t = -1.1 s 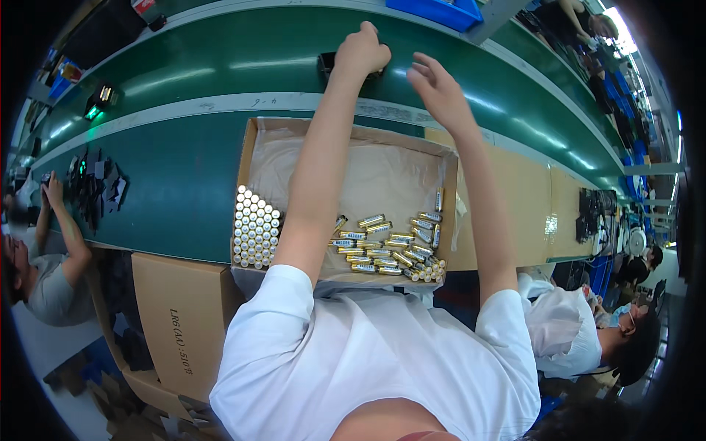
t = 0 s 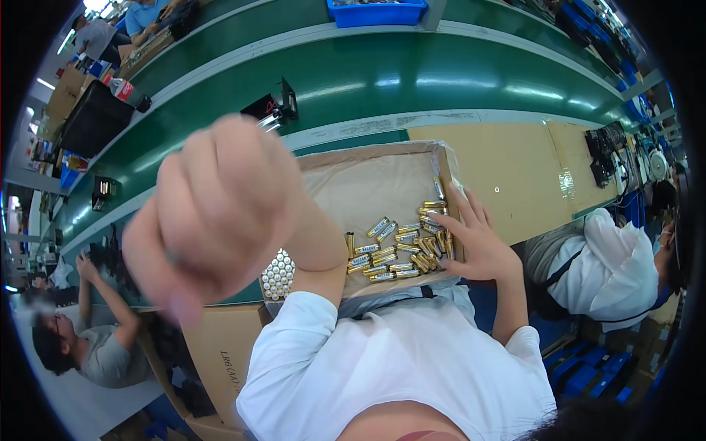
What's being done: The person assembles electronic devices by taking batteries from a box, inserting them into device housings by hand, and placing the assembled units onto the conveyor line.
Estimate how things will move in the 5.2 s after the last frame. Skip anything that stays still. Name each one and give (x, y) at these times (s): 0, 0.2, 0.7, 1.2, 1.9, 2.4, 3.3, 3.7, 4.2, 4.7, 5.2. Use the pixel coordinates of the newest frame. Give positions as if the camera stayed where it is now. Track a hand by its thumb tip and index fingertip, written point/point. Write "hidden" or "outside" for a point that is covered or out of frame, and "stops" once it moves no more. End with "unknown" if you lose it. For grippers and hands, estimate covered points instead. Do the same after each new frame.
left hand: (178, 290)/(189, 324) (269, 401)/(277, 417) (303, 400)/(279, 417) (324, 402)/(286, 407) (311, 399)/(273, 408) (276, 395)/(264, 412) (218, 369)/(259, 370) (229, 360)/(267, 359) (266, 345)/(279, 347) (278, 330)/(280, 334) (283, 322)/(280, 330)
right hand: (443, 252)/(435, 213) (446, 256)/(440, 218) (441, 253)/(439, 213) (413, 244)/(405, 221) (368, 240)/(362, 238) (374, 235)/(373, 229) (383, 222)/(383, 216) (371, 240)/(371, 231) (359, 249)/(357, 235) (360, 253)/(358, 234) (358, 258)/(353, 231)

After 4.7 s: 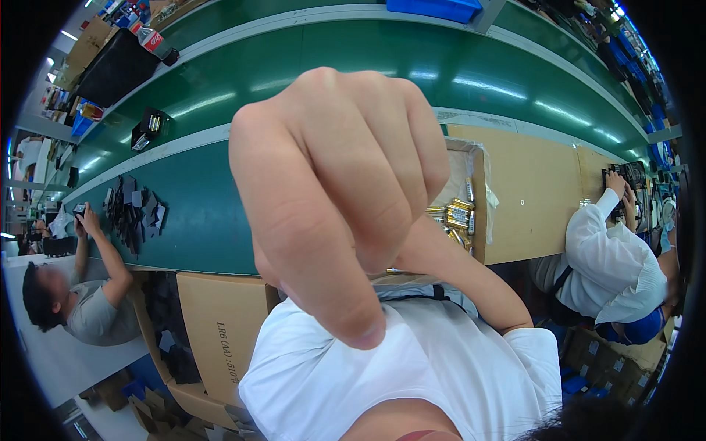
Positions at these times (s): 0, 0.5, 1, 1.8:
left hand: (340, 325)/(341, 330) (348, 316)/(344, 326) (337, 318)/(336, 322) (443, 253)/(444, 275)
right hand: (382, 242)/(383, 222) (379, 247)/(380, 218) (389, 236)/(386, 215) (423, 267)/(416, 241)

